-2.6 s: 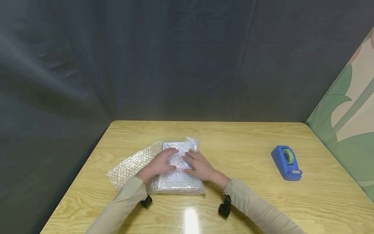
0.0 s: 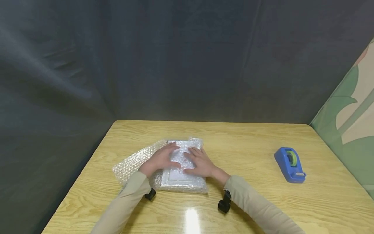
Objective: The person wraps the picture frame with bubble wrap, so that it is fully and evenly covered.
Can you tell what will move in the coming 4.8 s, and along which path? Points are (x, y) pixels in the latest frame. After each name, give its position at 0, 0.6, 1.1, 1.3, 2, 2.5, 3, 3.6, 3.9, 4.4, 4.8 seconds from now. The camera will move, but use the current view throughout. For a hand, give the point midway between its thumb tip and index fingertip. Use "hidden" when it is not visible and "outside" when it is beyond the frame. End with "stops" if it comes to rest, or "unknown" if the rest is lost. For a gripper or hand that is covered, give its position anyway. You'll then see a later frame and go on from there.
clear bubble wrap sheet: (162, 166) (164, 166) (163, 167) (164, 166) (173, 166) (179, 166) (183, 165) stops
left hand: (184, 155) (133, 155) (120, 166) (122, 166) (152, 151) (182, 160) (191, 173) (182, 162) (162, 156) (164, 158) (172, 156)

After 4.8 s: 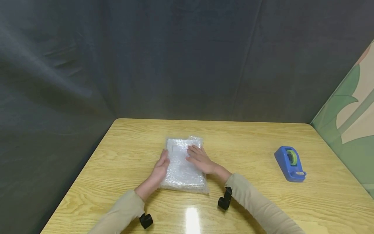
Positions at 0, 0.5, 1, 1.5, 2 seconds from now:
left hand: (172, 154) (179, 158) (180, 158) (186, 158) unknown

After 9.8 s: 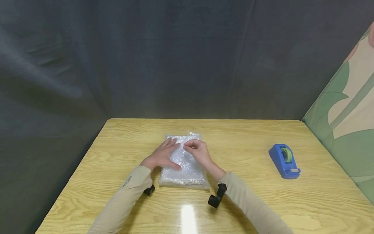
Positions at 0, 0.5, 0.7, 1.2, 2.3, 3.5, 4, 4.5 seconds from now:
right hand: (188, 147) (191, 146) (191, 147) (191, 149) (189, 152) (196, 152) (200, 155) unknown

